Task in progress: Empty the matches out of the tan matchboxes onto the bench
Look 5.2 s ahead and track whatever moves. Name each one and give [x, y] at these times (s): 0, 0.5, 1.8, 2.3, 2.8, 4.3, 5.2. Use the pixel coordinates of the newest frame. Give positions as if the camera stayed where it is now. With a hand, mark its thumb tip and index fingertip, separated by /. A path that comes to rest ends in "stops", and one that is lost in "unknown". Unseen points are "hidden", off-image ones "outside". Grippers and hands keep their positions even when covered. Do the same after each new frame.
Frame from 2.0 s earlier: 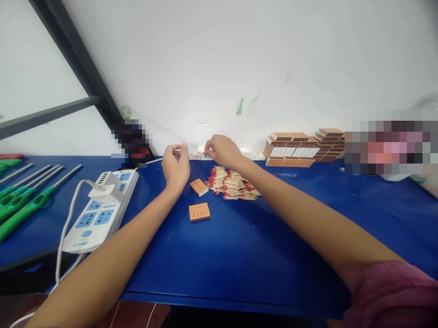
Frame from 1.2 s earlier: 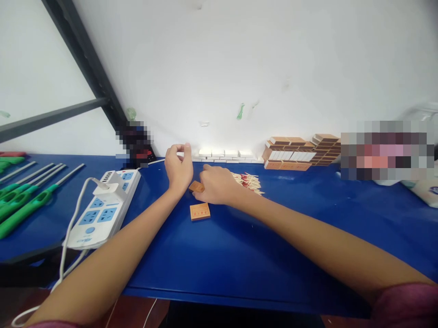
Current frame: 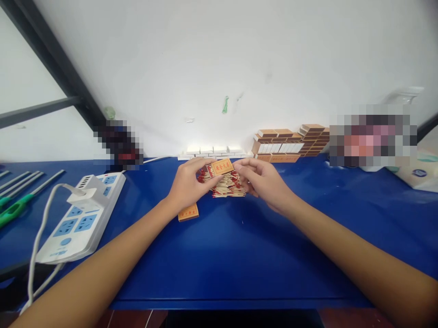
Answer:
tan matchbox sleeve: [222, 167] [233, 165] hidden hidden [320, 125] stops
left hand: [222, 177]/[221, 163] [220, 177]/[217, 163] [220, 177]/[214, 163] [219, 177]/[215, 164] [220, 178]/[215, 164] [203, 163]/[205, 163] [196, 161]/[201, 160]
right hand: [232, 166]/[233, 170] [237, 163]/[247, 172] unknown

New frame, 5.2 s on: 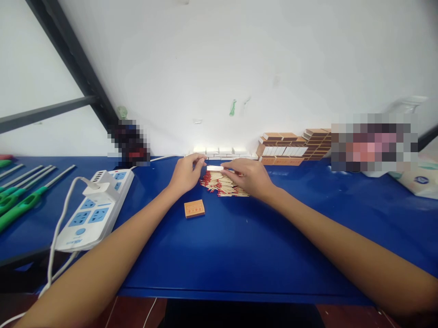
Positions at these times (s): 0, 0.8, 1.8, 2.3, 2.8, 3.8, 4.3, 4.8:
white matchbox tray: [215, 169] [218, 162] [217, 154] [229, 149] [233, 146] stops
tan matchbox sleeve: [194, 209] [194, 209] [194, 209] [194, 209] [194, 209] [227, 169] [222, 163] [223, 164]
left hand: [203, 160]/[208, 159] [206, 164]/[211, 161] [210, 155]/[208, 169] [210, 158]/[208, 168] [204, 151]/[203, 161] [226, 179]/[230, 161] [225, 172]/[221, 159] [226, 172]/[221, 158]
right hand: [223, 171]/[220, 169] [226, 166]/[224, 164] [226, 154]/[225, 156] [238, 150]/[235, 148] [203, 201]/[202, 192] [222, 171]/[228, 170] [235, 153]/[234, 163] [241, 149]/[244, 160]

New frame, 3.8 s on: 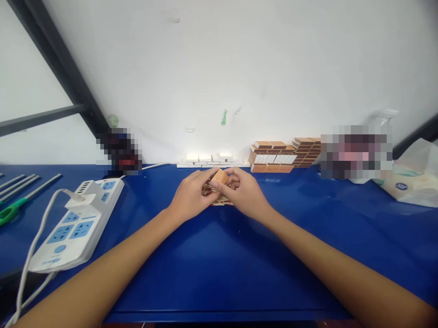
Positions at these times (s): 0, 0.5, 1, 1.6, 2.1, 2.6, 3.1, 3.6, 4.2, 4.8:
tan matchbox sleeve: [219, 179] [214, 173] [215, 173] [215, 177] [215, 177] [215, 178] [216, 180] [227, 174] [255, 179] [253, 179]
white matchbox tray: hidden hidden hidden hidden hidden [203, 180] [204, 182] [212, 177] [220, 185] [226, 190]
left hand: [218, 189]/[222, 170] [217, 181]/[213, 169] [218, 181]/[213, 167] [218, 184]/[213, 170] [218, 184]/[214, 171] [219, 185]/[214, 171] [219, 188]/[215, 174] [218, 184]/[213, 174] [221, 191]/[221, 179] [226, 199]/[228, 181]
right hand: [214, 181]/[220, 180] [226, 163]/[226, 173] [232, 159]/[236, 169] [224, 165]/[229, 179] [223, 165]/[228, 180] [223, 167]/[229, 182] [220, 175]/[225, 187] [230, 171]/[240, 181] [256, 177]/[271, 182] [229, 185]/[233, 194]

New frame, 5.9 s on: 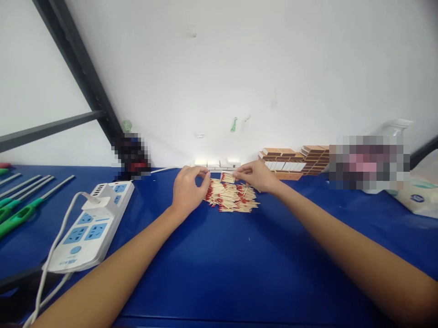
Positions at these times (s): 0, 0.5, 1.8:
white matchbox tray: [228, 171] [229, 182] [214, 173]
left hand: [207, 175]/[210, 175] [207, 175]/[210, 174] [213, 171]/[210, 185]
right hand: [230, 176]/[234, 179] [237, 184]/[235, 184] [216, 180]/[217, 182]

